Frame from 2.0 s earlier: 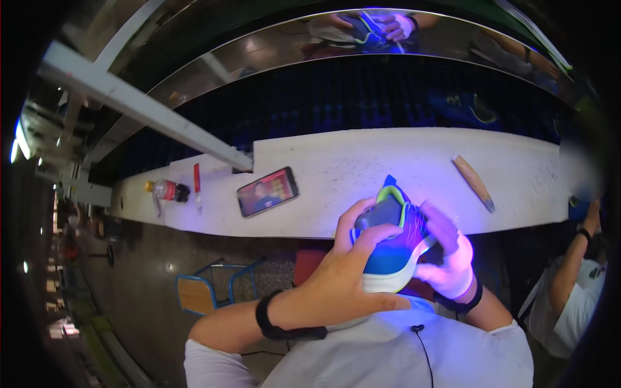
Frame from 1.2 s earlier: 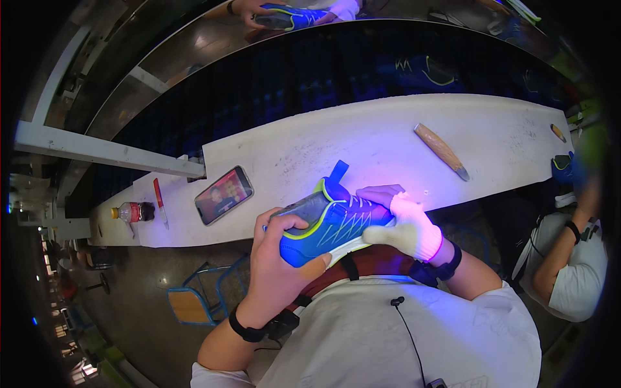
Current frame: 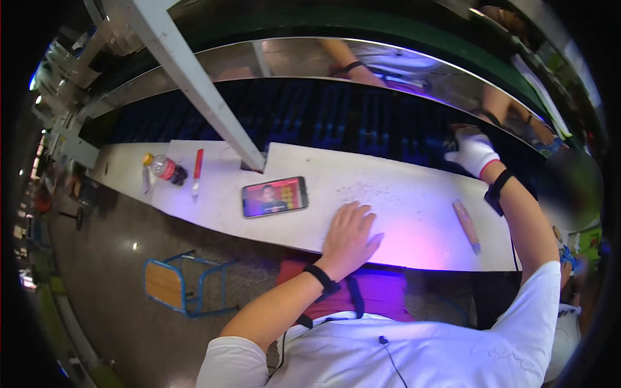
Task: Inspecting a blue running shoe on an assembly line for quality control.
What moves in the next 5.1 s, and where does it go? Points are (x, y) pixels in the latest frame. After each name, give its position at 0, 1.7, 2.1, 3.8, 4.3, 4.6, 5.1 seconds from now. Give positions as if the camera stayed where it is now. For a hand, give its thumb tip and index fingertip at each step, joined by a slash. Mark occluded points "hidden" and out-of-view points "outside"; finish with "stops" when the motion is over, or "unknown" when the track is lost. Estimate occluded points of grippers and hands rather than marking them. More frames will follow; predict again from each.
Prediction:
blue shoe upper on last: (460, 139) (406, 233) (406, 244) (347, 265) (325, 262) (334, 262) (413, 265)
white and green shoe sole: hidden (459, 257) (421, 286) (348, 306) (332, 291) (341, 288) (418, 298)
left hand: (377, 237)/(371, 217) (413, 251)/(412, 217) (400, 277)/(392, 273) (358, 321)/(345, 283) (323, 304)/(307, 243) (331, 291)/(307, 235) (385, 299)/(392, 273)
right hand: (451, 155)/(457, 140) (498, 266)/(487, 247) (434, 293)/(443, 276) (369, 293)/(383, 288) (348, 278)/(357, 273) (344, 282)/(357, 278) (415, 327)/(440, 278)

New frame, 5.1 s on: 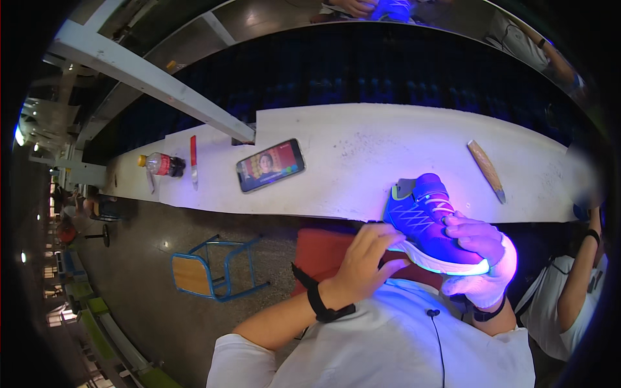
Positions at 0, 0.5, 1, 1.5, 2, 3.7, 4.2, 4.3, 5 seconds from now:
blue shoe upper on last: (427, 221) (441, 221) (438, 207) (423, 176) (410, 186) (358, 226) (374, 224) (375, 224) (391, 221)
white and green shoe sole: (433, 263) (446, 265) (445, 235) (429, 210) (446, 166) (362, 262) (383, 259) (391, 255) (406, 252)
left hand: (401, 262)/(404, 233) (440, 262)/(431, 250) (409, 236)/(417, 218) (389, 223)/(395, 176) (413, 229)/(402, 159) (357, 282)/(341, 217) (370, 281)/(366, 230) (377, 278)/(374, 236) (379, 271)/(373, 207)
right hand: (431, 297)/(457, 238) (446, 284)/(468, 243) (461, 250)/(472, 228) (470, 204)/(462, 190) (436, 182)/(421, 156) (377, 260)/(391, 197) (399, 264)/(406, 203) (400, 257)/(408, 201) (418, 224)/(429, 207)

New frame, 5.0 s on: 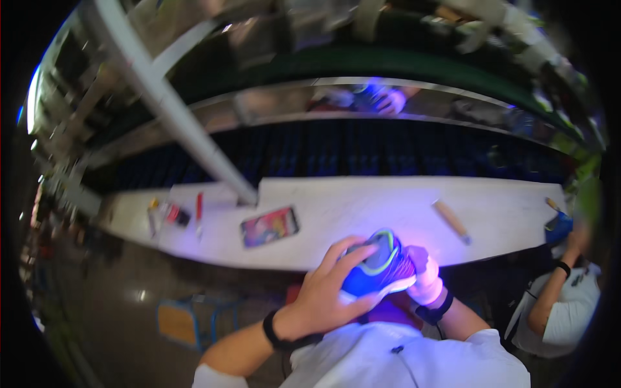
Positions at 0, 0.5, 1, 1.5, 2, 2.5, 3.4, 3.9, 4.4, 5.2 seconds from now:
left hand: (373, 301)/(365, 249) (365, 241)/(356, 218) (366, 238)/(360, 220) (365, 237)/(358, 222) (364, 236)/(357, 223) (361, 236)/(358, 227) (361, 235)/(358, 227) (362, 237)/(361, 228) (367, 244)/(365, 232) (372, 241)/(366, 224)
right hand: (401, 269)/(408, 252) (514, 18)/outside (438, 216)/(436, 204) (430, 234)/(432, 231) (422, 236)/(426, 234) (422, 236)/(425, 234) (421, 235)/(424, 235) (423, 235)/(427, 237) (426, 235)/(430, 237) (417, 233)/(428, 232)

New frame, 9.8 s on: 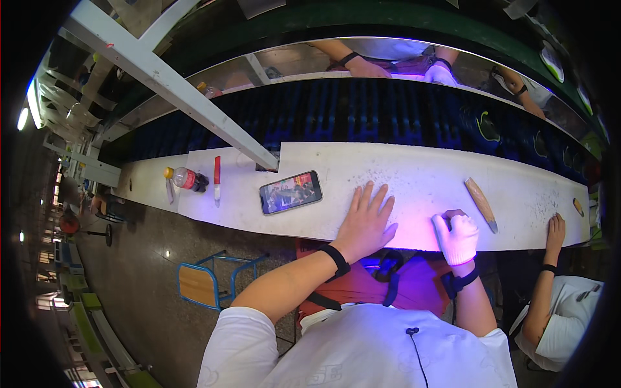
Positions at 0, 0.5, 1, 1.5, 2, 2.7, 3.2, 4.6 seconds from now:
blue shoe upper on last: (484, 128) (484, 128) (484, 128) (484, 128) (484, 128) (462, 124) (411, 209) (419, 221)
white and green shoe sole: (552, 62) (552, 62) (552, 62) (552, 62) (552, 62) (552, 62) (552, 62) (474, 242)
right hand: (437, 219)/(446, 220) (440, 219)/(448, 220) (440, 220)/(447, 222) (438, 221)/(445, 222) (436, 220)/(444, 223) (454, 121)/(465, 102) (459, 146)/(453, 125) (506, 246)/(498, 228)

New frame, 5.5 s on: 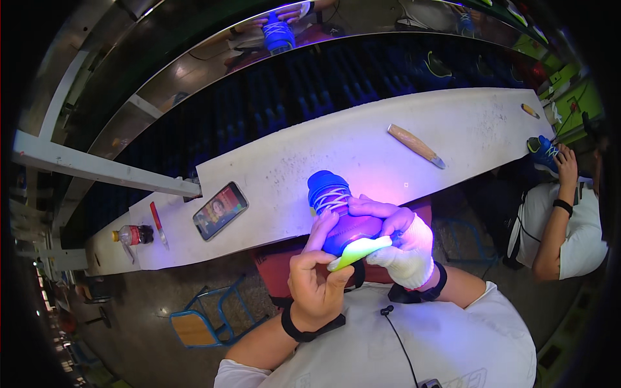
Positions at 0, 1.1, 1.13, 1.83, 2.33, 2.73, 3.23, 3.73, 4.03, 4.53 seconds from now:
blue shoe upper on last: (342, 211) (313, 220) (313, 223) (291, 234) (297, 237) (357, 207) (389, 205) (381, 191) (376, 190) (329, 196)
white and green shoe sole: (361, 251) (317, 265) (312, 268) (292, 272) (309, 263) (383, 237) (408, 242) (383, 222) (384, 215) (370, 177)
left hand: (349, 272)/(327, 255) (298, 270)/(291, 248) (306, 278)/(293, 250) (286, 284)/(269, 245) (300, 275)/(268, 225) (360, 257)/(357, 225) (394, 246)/(379, 235) (363, 225)/(357, 212) (356, 227)/(354, 198) (368, 221)/(339, 156)
right hand: (364, 260)/(381, 235) (333, 259)/(339, 238) (332, 260)/(337, 241) (315, 250)/(323, 233) (316, 254)/(326, 245) (396, 274)/(397, 211) (411, 263)/(419, 222) (402, 239)/(408, 221) (410, 218)/(416, 200) (369, 205)/(350, 137)

